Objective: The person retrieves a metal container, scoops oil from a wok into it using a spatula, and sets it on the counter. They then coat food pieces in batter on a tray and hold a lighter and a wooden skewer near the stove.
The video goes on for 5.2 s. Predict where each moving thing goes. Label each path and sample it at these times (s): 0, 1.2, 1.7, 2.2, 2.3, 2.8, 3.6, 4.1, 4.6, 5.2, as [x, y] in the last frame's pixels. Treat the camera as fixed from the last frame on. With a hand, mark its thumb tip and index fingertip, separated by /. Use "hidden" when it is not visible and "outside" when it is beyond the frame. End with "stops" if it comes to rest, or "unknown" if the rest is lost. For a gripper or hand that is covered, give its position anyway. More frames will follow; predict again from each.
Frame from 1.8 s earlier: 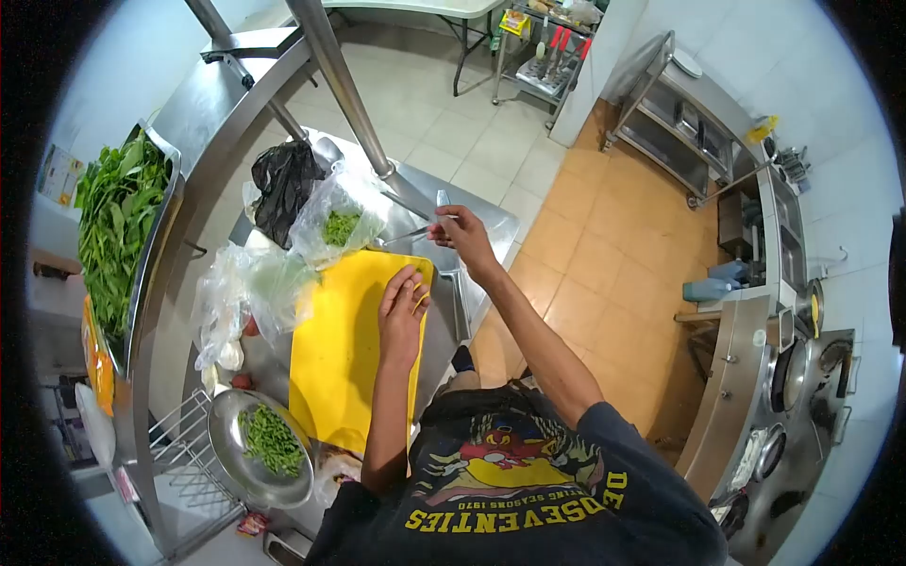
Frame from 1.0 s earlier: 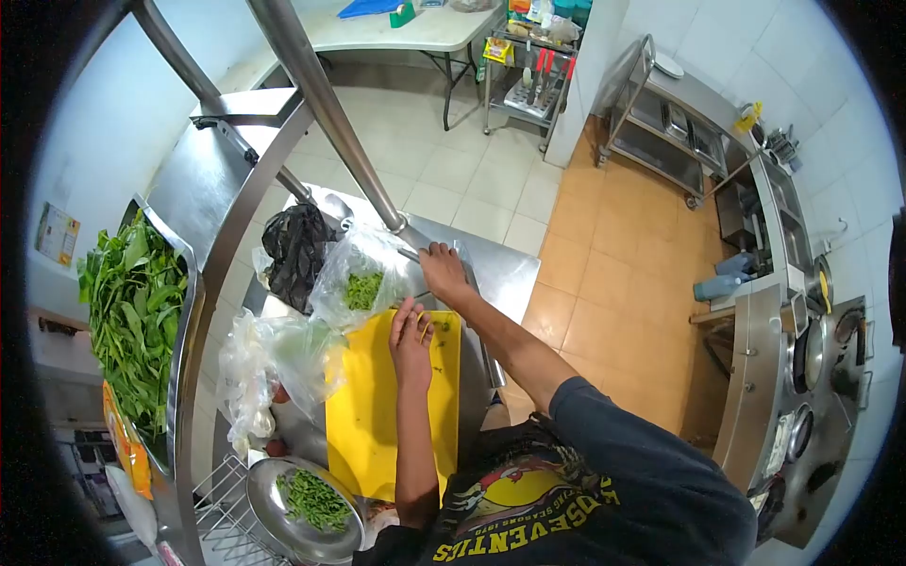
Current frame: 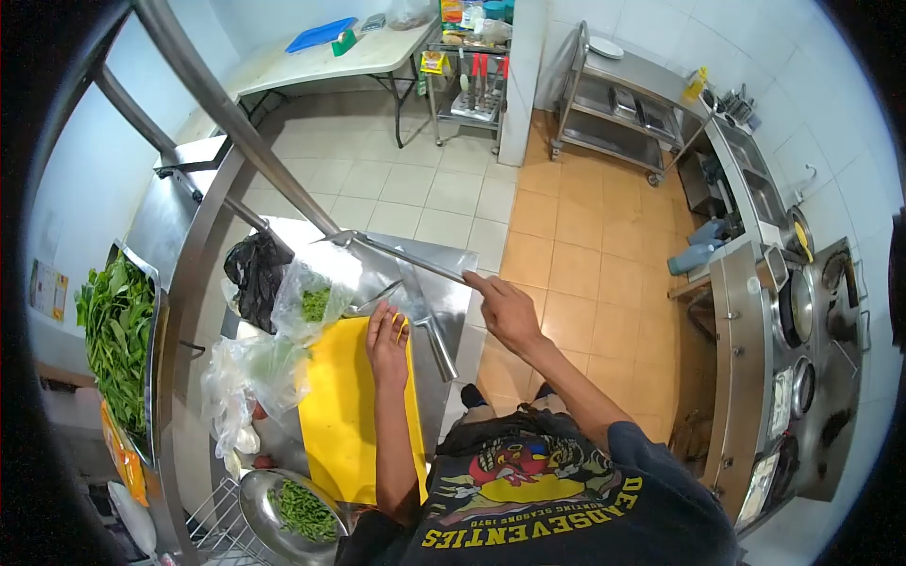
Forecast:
long metal wok spatula: [396, 255] [754, 291] [778, 301] [800, 324] [801, 330] [818, 333] [826, 330] [819, 330] [818, 326] [804, 321]
square steel container: [776, 265] [776, 265] [776, 265] [776, 265] [776, 265] [776, 265] [778, 271] [783, 267] [788, 265] [794, 264]
left hand: [389, 318]/[383, 302] [693, 260]/[690, 252] [754, 246]/[752, 244] [774, 260]/[772, 257] [774, 261]/[770, 256] [767, 249]/[763, 246] [767, 264]/[765, 257] [773, 260]/[769, 251] [779, 258]/[773, 249] [787, 257]/[781, 250]
right hand: [489, 303]/[470, 274] [739, 352]/[736, 347] [761, 340]/[759, 339] [785, 360]/[783, 361] [787, 363]/[786, 365] [809, 361]/[807, 364] [828, 351]/[827, 353] [825, 346]/[824, 349] [822, 343]/[821, 346] [804, 346]/[803, 345]

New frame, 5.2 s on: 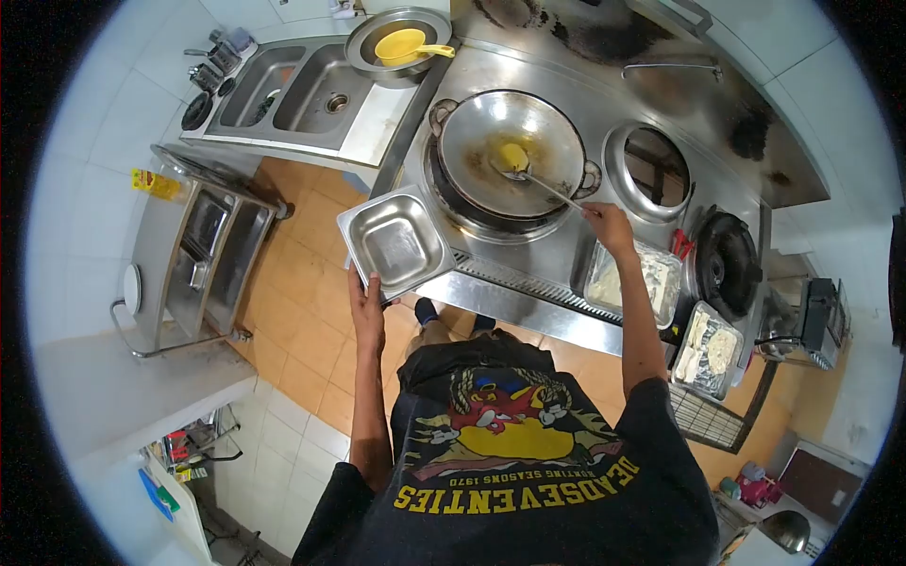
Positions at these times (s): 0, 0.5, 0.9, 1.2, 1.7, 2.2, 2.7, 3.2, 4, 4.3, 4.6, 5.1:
long metal wok spatula: [541, 184] [558, 167] [593, 153] [598, 143] [552, 153] [582, 140] [573, 191] [541, 176] [597, 148] [586, 150] [554, 159] [550, 151]
square steel container: [395, 242] [412, 210] [453, 180] [472, 161] [475, 161] [452, 162] [408, 196] [411, 195] [470, 159] [483, 153] [480, 158] [465, 158]
left hand: [374, 271]/[362, 255] [384, 237]/[375, 221] [421, 199]/[407, 180] [443, 175]/[428, 158] [444, 176]/[430, 156] [416, 184]/[403, 167] [372, 223]/[366, 206] [374, 224]/[372, 207] [432, 177]/[424, 159] [449, 167]/[440, 150] [446, 170]/[437, 153] [429, 176]/[419, 160]
right hand: [586, 213]/[584, 205] [613, 203]/[611, 196] [662, 190]/[660, 182] [676, 186]/[674, 174] [641, 203]/[635, 184] [662, 208]/[660, 193] [620, 211]/[619, 207] [586, 212]/[585, 207] [674, 194]/[671, 183] [668, 193]/[665, 180] [634, 197]/[630, 182] [642, 210]/[637, 192]

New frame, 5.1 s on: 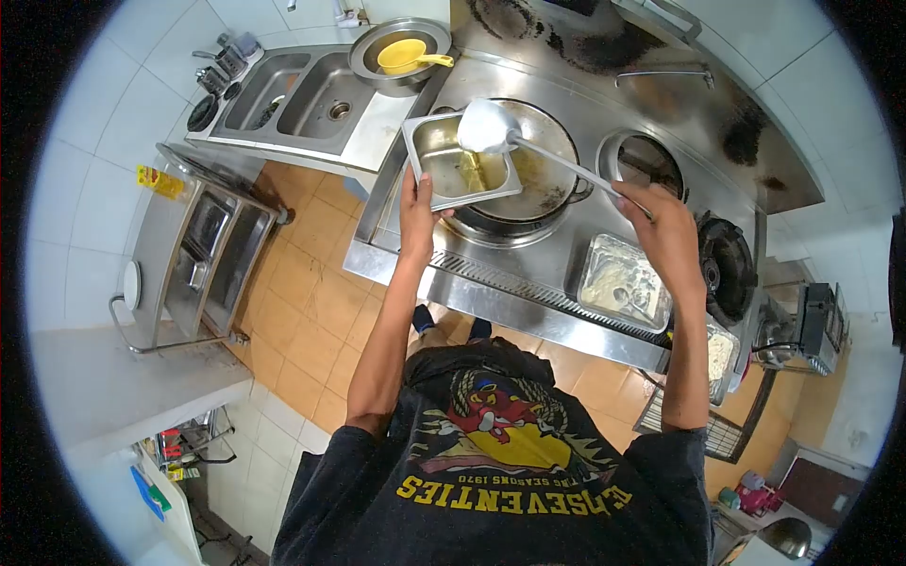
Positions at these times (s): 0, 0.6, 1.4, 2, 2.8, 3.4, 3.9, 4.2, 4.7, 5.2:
long metal wok spatula: [539, 150] [575, 190] [532, 182] [566, 163] [565, 150] [521, 152] [562, 143] [572, 174] [550, 194] [544, 171]
square steel container: [460, 160] [442, 167] [415, 179] [441, 166] [476, 153] [464, 158] [456, 157] [442, 164] [427, 172] [430, 170]
left hand: [426, 176]/[417, 162] [406, 186]/[398, 172] [377, 205]/[370, 189] [405, 188]/[399, 174] [442, 167]/[436, 152] [428, 175]/[421, 160] [419, 174]/[412, 160] [405, 186]/[399, 173] [387, 198]/[384, 183] [391, 194]/[388, 179]
right hand: [628, 204]/[624, 188] [624, 214]/[623, 211] [572, 215]/[572, 210] [621, 204]/[620, 198] [652, 193]/[649, 184] [612, 202]/[604, 185] [643, 212]/[640, 201] [629, 217]/[628, 209] [590, 218]/[590, 215] [589, 211]/[590, 204]

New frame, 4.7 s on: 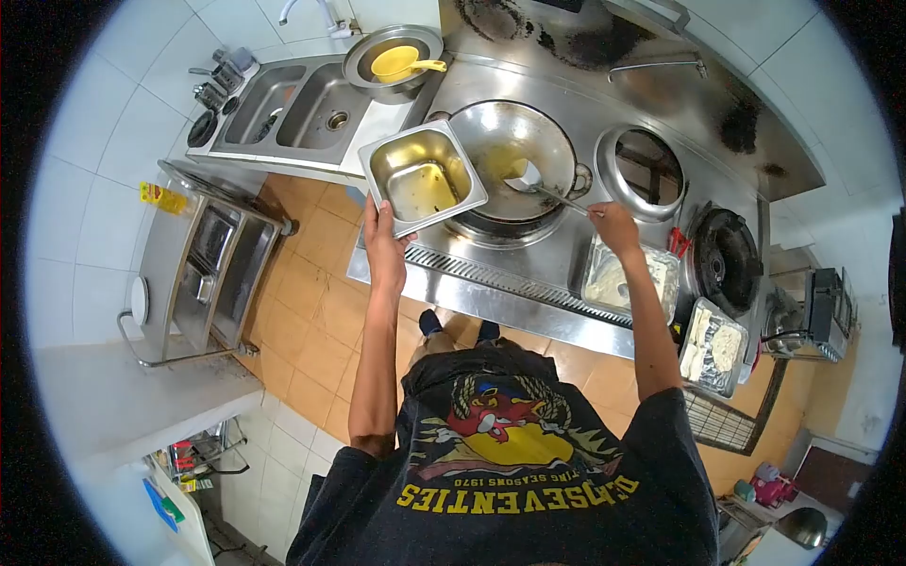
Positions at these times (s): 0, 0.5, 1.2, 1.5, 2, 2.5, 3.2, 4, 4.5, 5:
long metal wok spatula: [548, 192] [541, 170] [580, 157] [583, 143] [544, 153] [532, 149] [576, 165] [527, 180] [555, 164] [578, 151]
square steel container: [422, 177] [425, 174] [453, 161] [461, 159] [471, 155] [470, 158] [451, 156] [416, 174] [434, 170] [459, 165]
left hand: [384, 204]/[381, 189] [388, 200]/[384, 186] [417, 178]/[412, 165] [427, 174]/[421, 161] [437, 170]/[429, 155] [435, 174]/[427, 159] [414, 175]/[408, 162] [379, 199]/[376, 185] [397, 191]/[392, 178] [423, 183]/[416, 169]
right hand: [589, 214]/[589, 212] [587, 207]/[588, 200] [643, 199]/[642, 193] [660, 189]/[657, 179] [627, 191]/[625, 177] [617, 201]/[609, 184] [631, 201]/[630, 196] [567, 215]/[567, 209] [609, 206]/[608, 199] [648, 197]/[647, 189]

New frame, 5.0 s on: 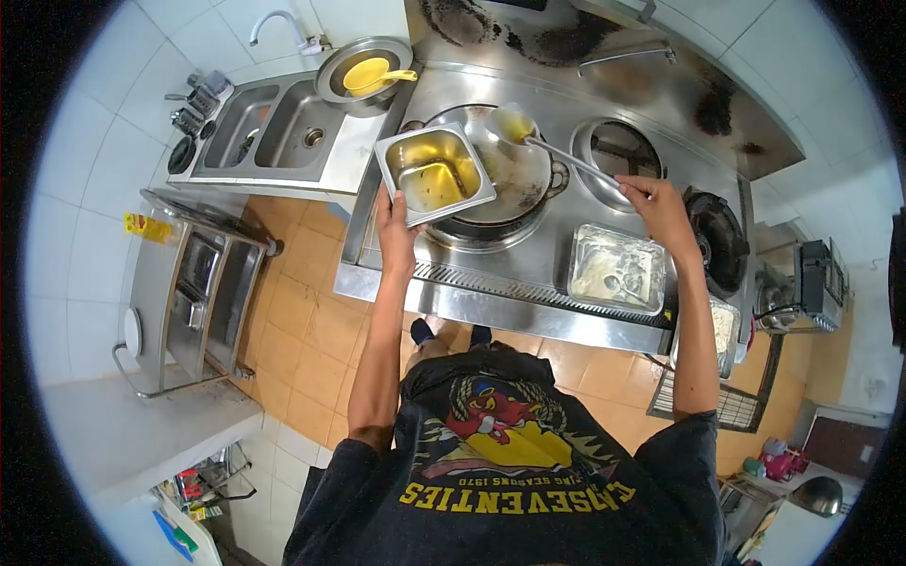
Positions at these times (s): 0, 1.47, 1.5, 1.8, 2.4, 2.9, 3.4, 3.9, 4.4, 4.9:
long metal wok spatula: [551, 149] [529, 144] [532, 144] [544, 169] [521, 191] [508, 173] [542, 150] [526, 157] [489, 173] [506, 158]
square steel container: [435, 173] [430, 168] [429, 169] [423, 173] [407, 179] [406, 179] [426, 172] [446, 167] [442, 168] [435, 168]
left hand: [400, 194]/[393, 181] [396, 190]/[390, 177] [395, 190]/[390, 178] [389, 195]/[384, 183] [373, 205]/[364, 192] [371, 206]/[365, 192] [393, 194]/[387, 179] [414, 184]/[405, 170] [409, 187]/[402, 174] [401, 185]/[395, 173]
right hand: [624, 189]/[623, 180] [613, 200]/[608, 187] [615, 200]/[611, 188] [604, 202]/[602, 195] [564, 207]/[562, 206] [554, 204]/[553, 197] [613, 182]/[611, 176] [612, 186]/[608, 177] [565, 195]/[558, 181] [595, 197]/[589, 182]

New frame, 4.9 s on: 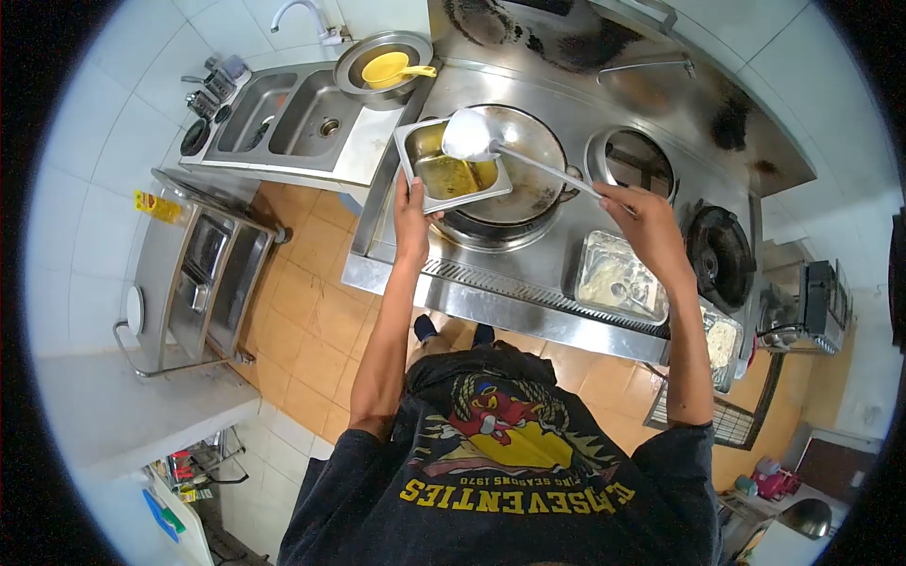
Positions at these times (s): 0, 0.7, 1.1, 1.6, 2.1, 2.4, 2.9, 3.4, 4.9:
long metal wok spatula: [524, 158] [560, 195] [531, 191] [527, 176] [566, 159] [565, 151] [522, 171] [534, 160] [512, 176]
square steel container: [452, 164] [436, 165] [418, 171] [420, 174] [450, 171] [467, 166] [466, 167] [456, 164] [410, 182]
left hand: [417, 180]/[411, 167] [398, 186]/[393, 173] [381, 195]/[375, 183] [382, 197]/[378, 184] [415, 187]/[409, 173] [432, 181]/[423, 167] [432, 183]/[426, 168] [421, 181]/[414, 169] [374, 209]/[367, 195]
right hand: [610, 203]/[604, 188] [602, 209]/[603, 211] [572, 215]/[573, 214] [573, 210]/[571, 206] [637, 197]/[634, 192] [651, 192]/[648, 185] [599, 206]/[591, 192] [620, 211]/[614, 197] [553, 204]/[551, 201]

